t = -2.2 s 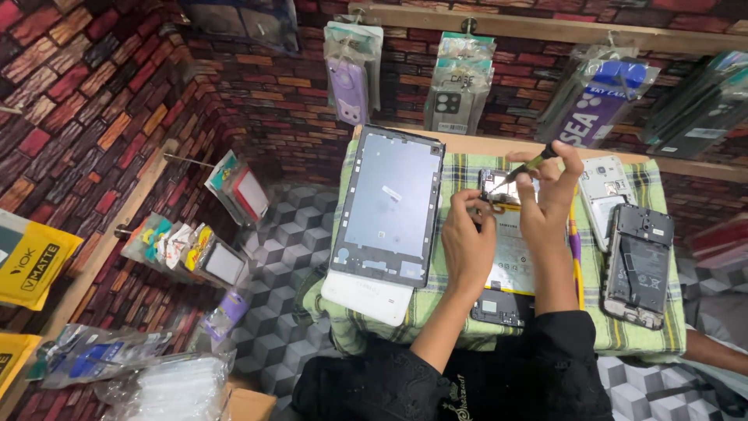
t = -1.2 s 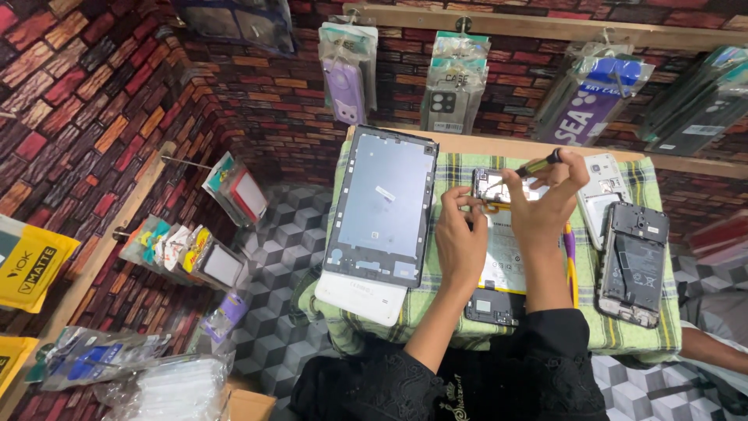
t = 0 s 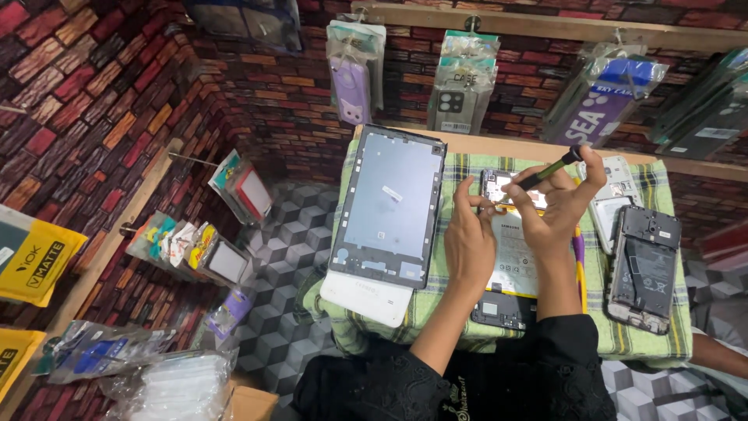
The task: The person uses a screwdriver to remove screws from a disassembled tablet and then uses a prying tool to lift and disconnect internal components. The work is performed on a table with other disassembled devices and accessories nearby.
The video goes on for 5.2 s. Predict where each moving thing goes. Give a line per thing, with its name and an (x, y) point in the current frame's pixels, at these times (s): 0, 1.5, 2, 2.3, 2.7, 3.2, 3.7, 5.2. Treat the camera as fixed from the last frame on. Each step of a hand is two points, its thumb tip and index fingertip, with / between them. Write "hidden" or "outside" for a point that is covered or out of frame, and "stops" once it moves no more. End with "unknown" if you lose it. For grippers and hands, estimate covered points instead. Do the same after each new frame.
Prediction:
black and green precision screwdriver: (539, 177) (547, 176) (542, 179) (540, 179) (545, 179) (557, 162) stops
right hand: (512, 185)/(577, 152) (520, 182)/(595, 156) (512, 188)/(590, 159) (511, 190)/(582, 161) (516, 187)/(594, 164) (538, 167)/(597, 146) (542, 166)/(601, 145) (553, 164)/(601, 142)

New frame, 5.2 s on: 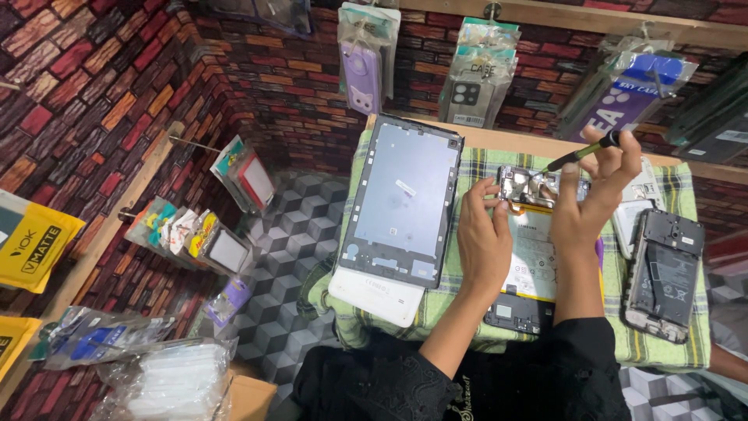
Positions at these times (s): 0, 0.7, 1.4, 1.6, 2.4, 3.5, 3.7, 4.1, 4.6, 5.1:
black and green precision screwdriver: (570, 157) (565, 160) (573, 162) (575, 164) (562, 163) (569, 160) (555, 160) (558, 162) (562, 163) (568, 163)
left hand: (503, 202)/(491, 178) (501, 204)/(490, 180) (468, 279)/(482, 257) (431, 269)/(434, 254) (424, 262)/(421, 252) (432, 275)/(433, 267) (432, 273)/(430, 265) (511, 254)/(506, 247) (511, 183)/(503, 168) (491, 182)/(478, 164)
right hand: (567, 162)/(620, 142) (564, 166)/(613, 141) (556, 167)/(617, 147) (560, 161)/(622, 150) (530, 167)/(606, 147) (554, 162)/(615, 145) (559, 165)/(595, 144) (556, 163)/(596, 147) (562, 161)/(614, 145) (580, 161)/(621, 145)

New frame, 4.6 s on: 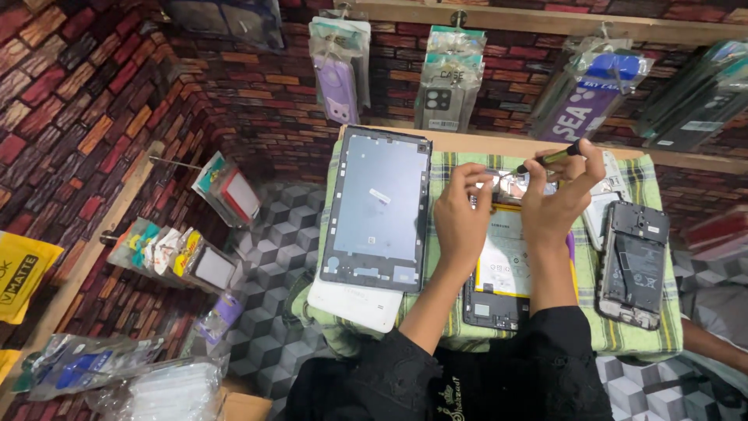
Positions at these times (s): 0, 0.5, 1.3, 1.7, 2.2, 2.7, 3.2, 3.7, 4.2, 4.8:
left hand: (490, 183)/(481, 169) (472, 184)/(457, 166) (468, 181)/(457, 166) (463, 182)/(455, 165) (465, 180)/(454, 166) (470, 182)/(455, 166) (466, 181)/(452, 164) (470, 180)/(462, 167) (473, 179)/(468, 167) (469, 180)/(458, 155)
right hand: (538, 159)/(584, 141) (555, 158)/(592, 141) (540, 163)/(581, 143) (539, 167)/(578, 148) (525, 164)/(580, 145) (525, 162)/(583, 143) (533, 165)/(597, 150) (515, 169)/(580, 149) (522, 169)/(586, 147) (523, 170)/(586, 149)

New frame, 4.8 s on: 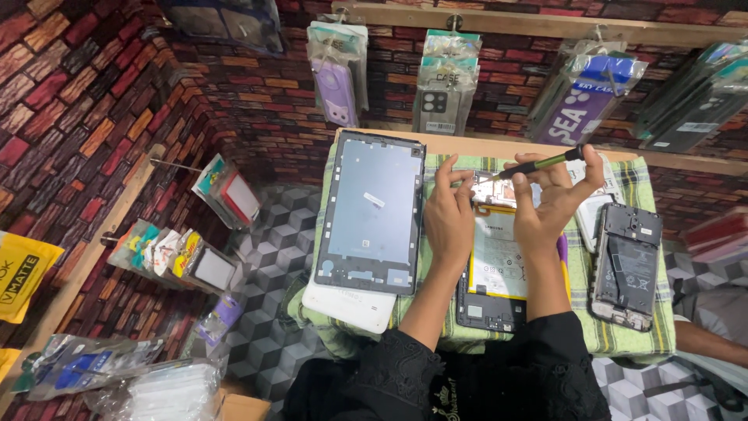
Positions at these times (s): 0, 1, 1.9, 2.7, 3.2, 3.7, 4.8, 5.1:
black and green precision screwdriver: (533, 166) (519, 153) (575, 165) (591, 192) (615, 200) (617, 204) (546, 311) (569, 295)
right hand: (520, 172)/(581, 151) (507, 160)/(555, 137) (558, 164)/(637, 169) (574, 196)/(635, 200) (599, 213)/(660, 210) (605, 215)/(661, 212) (529, 313)/(599, 310) (558, 294)/(638, 305)

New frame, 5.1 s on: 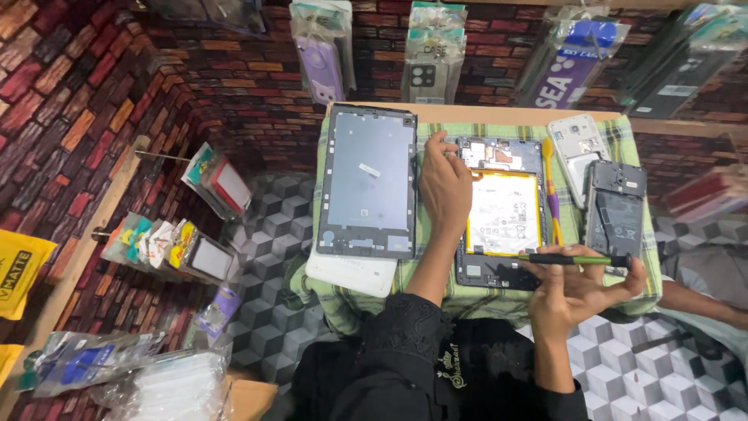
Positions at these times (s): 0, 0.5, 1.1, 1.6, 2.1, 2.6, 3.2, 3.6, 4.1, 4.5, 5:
black and green precision screwdriver: (561, 260) (557, 259) (529, 252) (524, 243) (529, 240) (523, 245) (521, 244) (517, 246) (531, 240) (544, 250) (582, 320)
right hand: (550, 260)/(626, 264) (545, 261)/(615, 264) (530, 257)/(568, 241) (524, 255)/(557, 234) (511, 245)/(568, 224) (520, 249)/(562, 226) (514, 252)/(554, 227) (508, 251)/(551, 231) (508, 244)/(569, 225) (523, 251)/(597, 249) (555, 310)/(641, 341)

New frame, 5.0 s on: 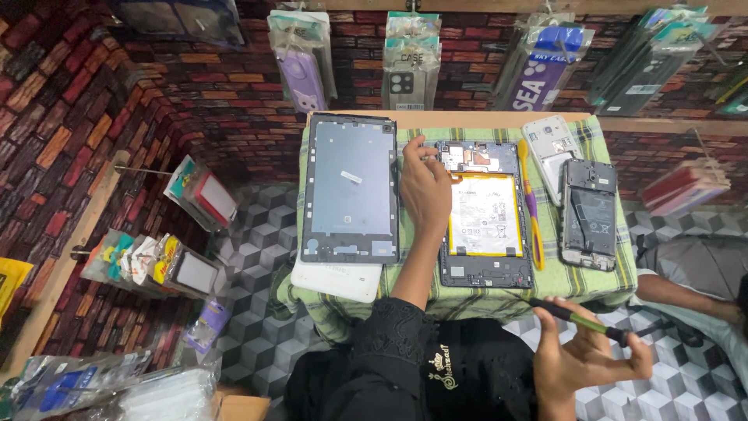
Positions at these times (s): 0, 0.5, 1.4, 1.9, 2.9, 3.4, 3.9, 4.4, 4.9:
black and green precision screwdriver: (567, 315) (542, 318) (584, 281) (570, 264) (571, 255) (570, 239) stops
right hand: (541, 306)/(623, 331) (520, 304)/(577, 337) (554, 273)/(623, 289) (546, 261)/(606, 266) (550, 257)/(603, 256) (560, 247)/(610, 223) (561, 245)/(612, 230) (558, 253)/(609, 234) (566, 253)/(613, 233)

